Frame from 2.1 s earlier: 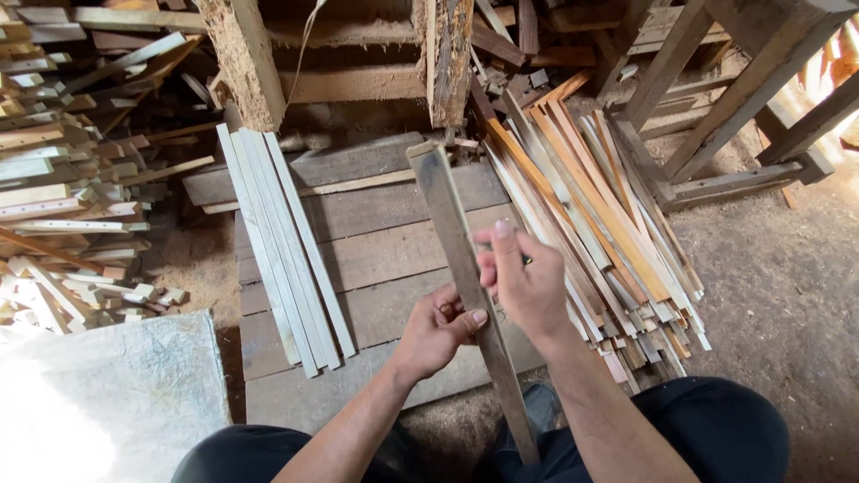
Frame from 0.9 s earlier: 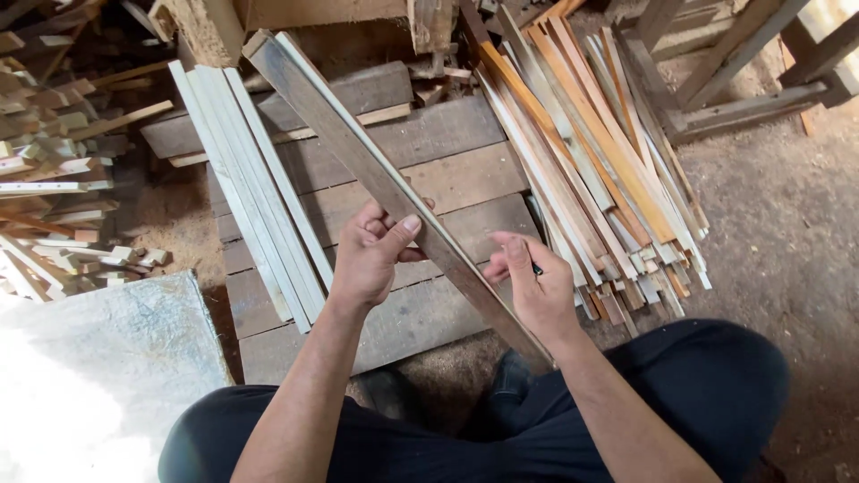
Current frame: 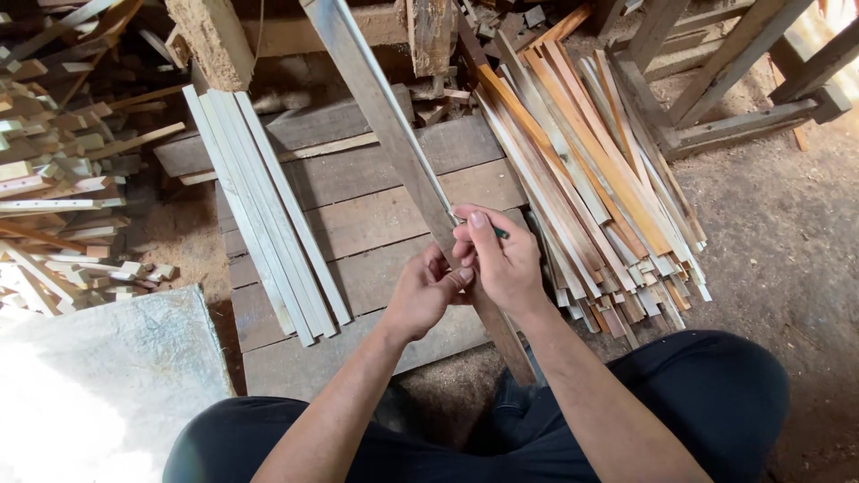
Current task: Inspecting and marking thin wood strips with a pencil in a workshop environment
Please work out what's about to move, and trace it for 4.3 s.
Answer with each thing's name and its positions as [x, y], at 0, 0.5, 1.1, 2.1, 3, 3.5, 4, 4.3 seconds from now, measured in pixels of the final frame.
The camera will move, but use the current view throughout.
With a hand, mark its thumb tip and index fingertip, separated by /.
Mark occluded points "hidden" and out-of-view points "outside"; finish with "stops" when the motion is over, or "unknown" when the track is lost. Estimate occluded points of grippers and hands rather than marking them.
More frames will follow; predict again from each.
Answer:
dark wooden template strip: [419, 185] [408, 200] [418, 260] stops
dark green pencil: [483, 227] [502, 266] [491, 278] [351, 251] [343, 244] [476, 233] [617, 223] [613, 225]
pale wood strip: [434, 181] [419, 193] [454, 232] [305, 213] [284, 206] [297, 201] stops
left hand: [468, 271]/[466, 258] [448, 254]/[445, 240] [426, 281]/[421, 271] [325, 273]/[320, 264] [320, 260]/[314, 255] [471, 252]/[470, 239] [539, 247]/[532, 232] [547, 244]/[539, 229]
right hand: [473, 214]/[454, 212] [483, 257]/[481, 247] [476, 268]/[472, 273] [340, 256]/[340, 248] [330, 248]/[330, 238] [496, 242]/[502, 258] [606, 220]/[620, 217] [598, 227]/[608, 230]

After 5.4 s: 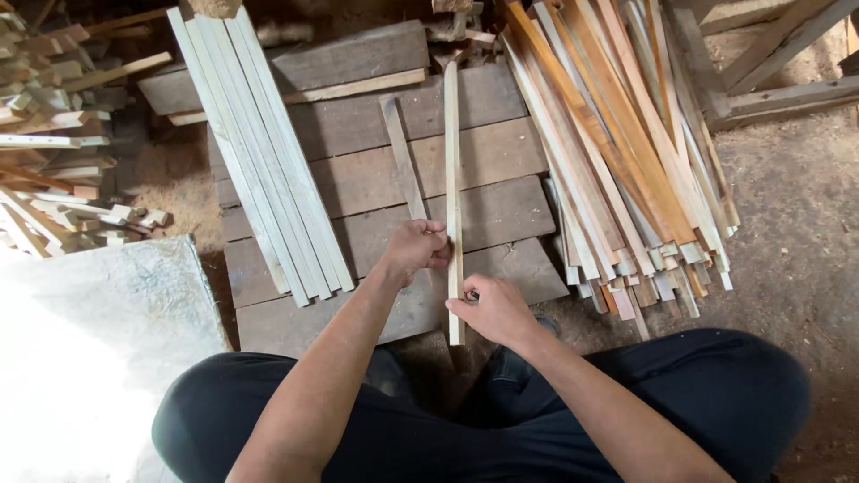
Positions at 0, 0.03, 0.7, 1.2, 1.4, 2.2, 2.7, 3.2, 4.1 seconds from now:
dark wooden template strip: [421, 228] [421, 228] [421, 228] [421, 228] [421, 226] [424, 160] [415, 172] [408, 175] [374, 133]
dark green pencil: [470, 295] [468, 295] [471, 289] [454, 283] [445, 285] [471, 264] [474, 274] [472, 283] [512, 243]
pale wood strip: [454, 204] [455, 203] [415, 177] [386, 197] [390, 210] [420, 188] [421, 180] [419, 177] [388, 127]
left hand: [445, 235]/[442, 229] [449, 235]/[442, 231] [440, 229]/[427, 219] [400, 226]/[393, 220] [399, 243]/[394, 233] [435, 246]/[431, 214] [447, 235]/[441, 207] [440, 224]/[431, 198] [433, 204]/[423, 187]
right hand: [449, 307]/[466, 299] [448, 307]/[466, 299] [450, 303]/[457, 295] [436, 284]/[449, 281] [425, 296]/[449, 284] [444, 260]/[463, 243] [444, 269]/[464, 252] [444, 273]/[463, 257] [551, 195]/[500, 208]

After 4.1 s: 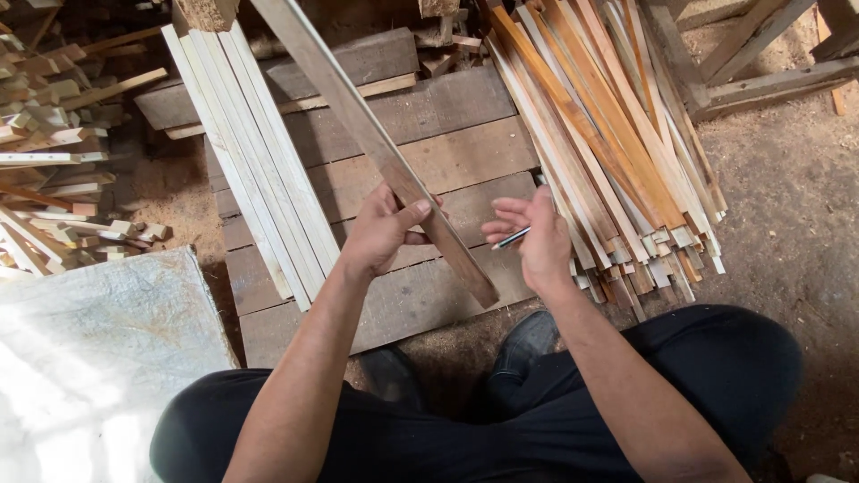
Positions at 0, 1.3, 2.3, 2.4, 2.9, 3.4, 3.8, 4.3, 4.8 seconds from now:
dark wooden template strip: [369, 137] [362, 139] [368, 129] [369, 129] [321, 117] [412, 130] [364, 120] [358, 114] [421, 166]
dark green pencil: [511, 239] [489, 249] [478, 217] [478, 221] [489, 248] [493, 218] [497, 242] [484, 262] [489, 204]
pale wood strip: [383, 131] [377, 135] [382, 123] [383, 123] [334, 110] [424, 126] [379, 114] [373, 107] [437, 163]
left hand: [431, 203]/[420, 188] [417, 198]/[411, 178] [444, 224]/[437, 211] [444, 225]/[437, 212] [406, 205]/[399, 190] [487, 259]/[480, 243] [444, 227]/[438, 213] [418, 198]/[409, 182] [460, 239]/[456, 215]
right hand: [548, 189]/[498, 204] [464, 243]/[457, 240] [473, 204]/[453, 209] [468, 206]/[450, 214] [480, 235]/[467, 249] [487, 203]/[467, 201] [491, 230]/[472, 240] [459, 262]/[468, 250] [478, 198]/[461, 180]

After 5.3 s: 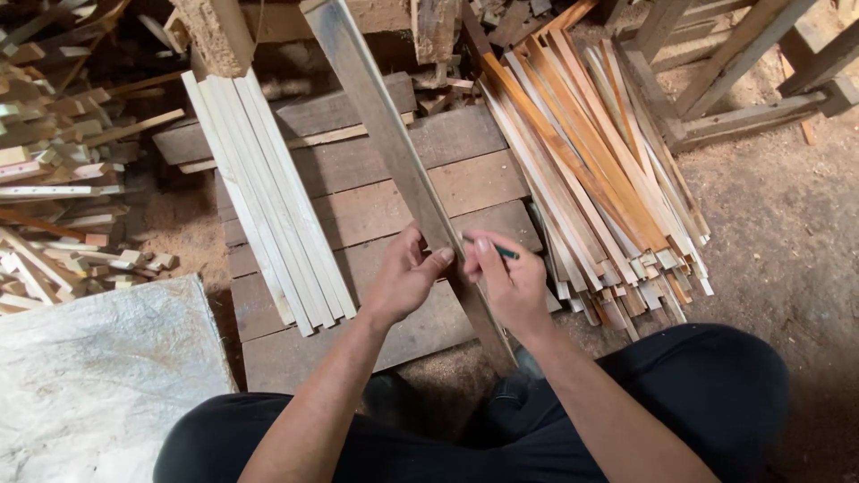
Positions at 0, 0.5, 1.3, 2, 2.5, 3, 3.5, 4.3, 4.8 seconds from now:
dark wooden template strip: [413, 188] [370, 167] [435, 244] [467, 272] [464, 267] [445, 249] [398, 215] [418, 267] [424, 268]
dark green pencil: [491, 246] [494, 277] [516, 257] [496, 211] [486, 169] [476, 225] [485, 288] [488, 284] [429, 296]
pale wood strip: [428, 184] [384, 162] [447, 239] [483, 268] [478, 264] [460, 243] [409, 208] [463, 257] [384, 235]
left hand: [447, 257]/[445, 241] [423, 229]/[417, 213] [434, 240]/[428, 216] [468, 265]/[470, 246] [468, 273]/[467, 254] [459, 250]/[457, 230] [403, 209]/[397, 197] [421, 277]/[411, 279] [389, 253]/[392, 252]
right hand: [476, 239]/[462, 232] [484, 270]/[467, 273] [500, 252]/[488, 238] [485, 195]/[461, 197] [472, 152]/[451, 148] [468, 214]/[449, 211] [467, 284]/[470, 277] [477, 275]/[475, 277] [404, 308]/[416, 288]

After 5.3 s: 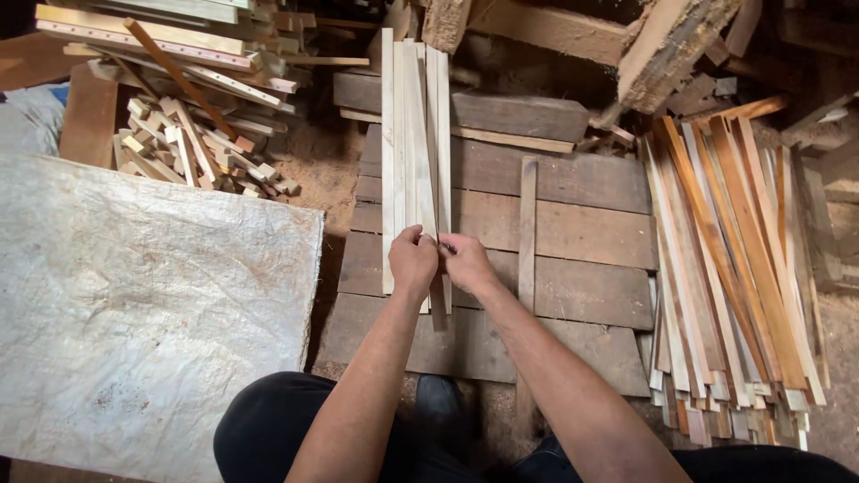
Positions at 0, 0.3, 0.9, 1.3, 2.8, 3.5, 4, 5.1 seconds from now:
dark wooden template strip: [526, 293] [526, 293] [526, 293] [526, 293] [526, 293] [526, 293] [526, 293] [582, 243]
dark green pencil: [447, 247] [437, 230] [594, 287] [702, 328] [734, 335] [735, 360] [605, 328] [630, 321]
pale wood strip: [424, 185] [416, 171] [472, 177] stops
pale wood strip: hidden hidden hidden hidden [688, 280] [701, 259] [553, 259] [584, 278]
left hand: [425, 238]/[420, 228] [413, 227]/[410, 222] [581, 273]/[575, 262] [670, 309]/[658, 290] [660, 313]/[647, 304] [662, 310]/[643, 295] [563, 271]/[552, 265] [599, 306]/[591, 286]
right hand: [441, 253]/[431, 239] [427, 232]/[426, 223] [587, 287]/[579, 272] [699, 325]/[704, 317] [699, 331]/[711, 332] [707, 349]/[713, 348] [584, 317]/[584, 308] [599, 318]/[622, 306]

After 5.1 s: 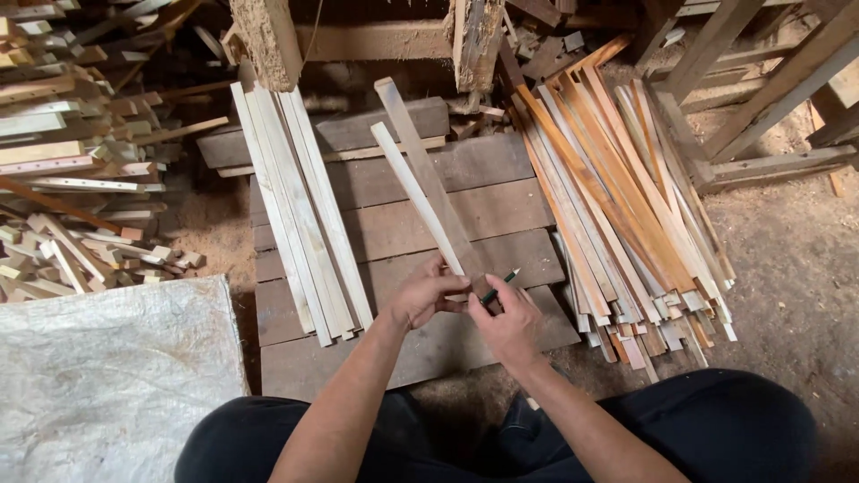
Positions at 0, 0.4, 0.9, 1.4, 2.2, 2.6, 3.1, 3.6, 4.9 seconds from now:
dark wooden template strip: [451, 228] [446, 248] [442, 242] [415, 213] [381, 178] [372, 176] [426, 181] [414, 180] [411, 182]
dark green pencil: [499, 287] [500, 297] [499, 297] [502, 288] [497, 291] [493, 293] [513, 268] [514, 275] [537, 295]
pale wood strip: [452, 262] [455, 247] [450, 239] [426, 208] [391, 171] [382, 169] [439, 177] [425, 175] [423, 177]
left hand: [470, 283]/[463, 266] [475, 280]/[468, 257] [474, 279]/[464, 254] [452, 254]/[443, 230] [433, 226]/[426, 208] [428, 228]/[420, 207] [478, 271]/[471, 246] [467, 258]/[460, 235] [472, 259]/[464, 235]
right hand: [473, 295]/[488, 277] [471, 308]/[484, 289] [472, 306]/[484, 289] [469, 300]/[490, 280] [468, 307]/[483, 276] [466, 307]/[477, 279] [507, 262]/[494, 251] [507, 266]/[492, 266] [519, 283]/[515, 271]

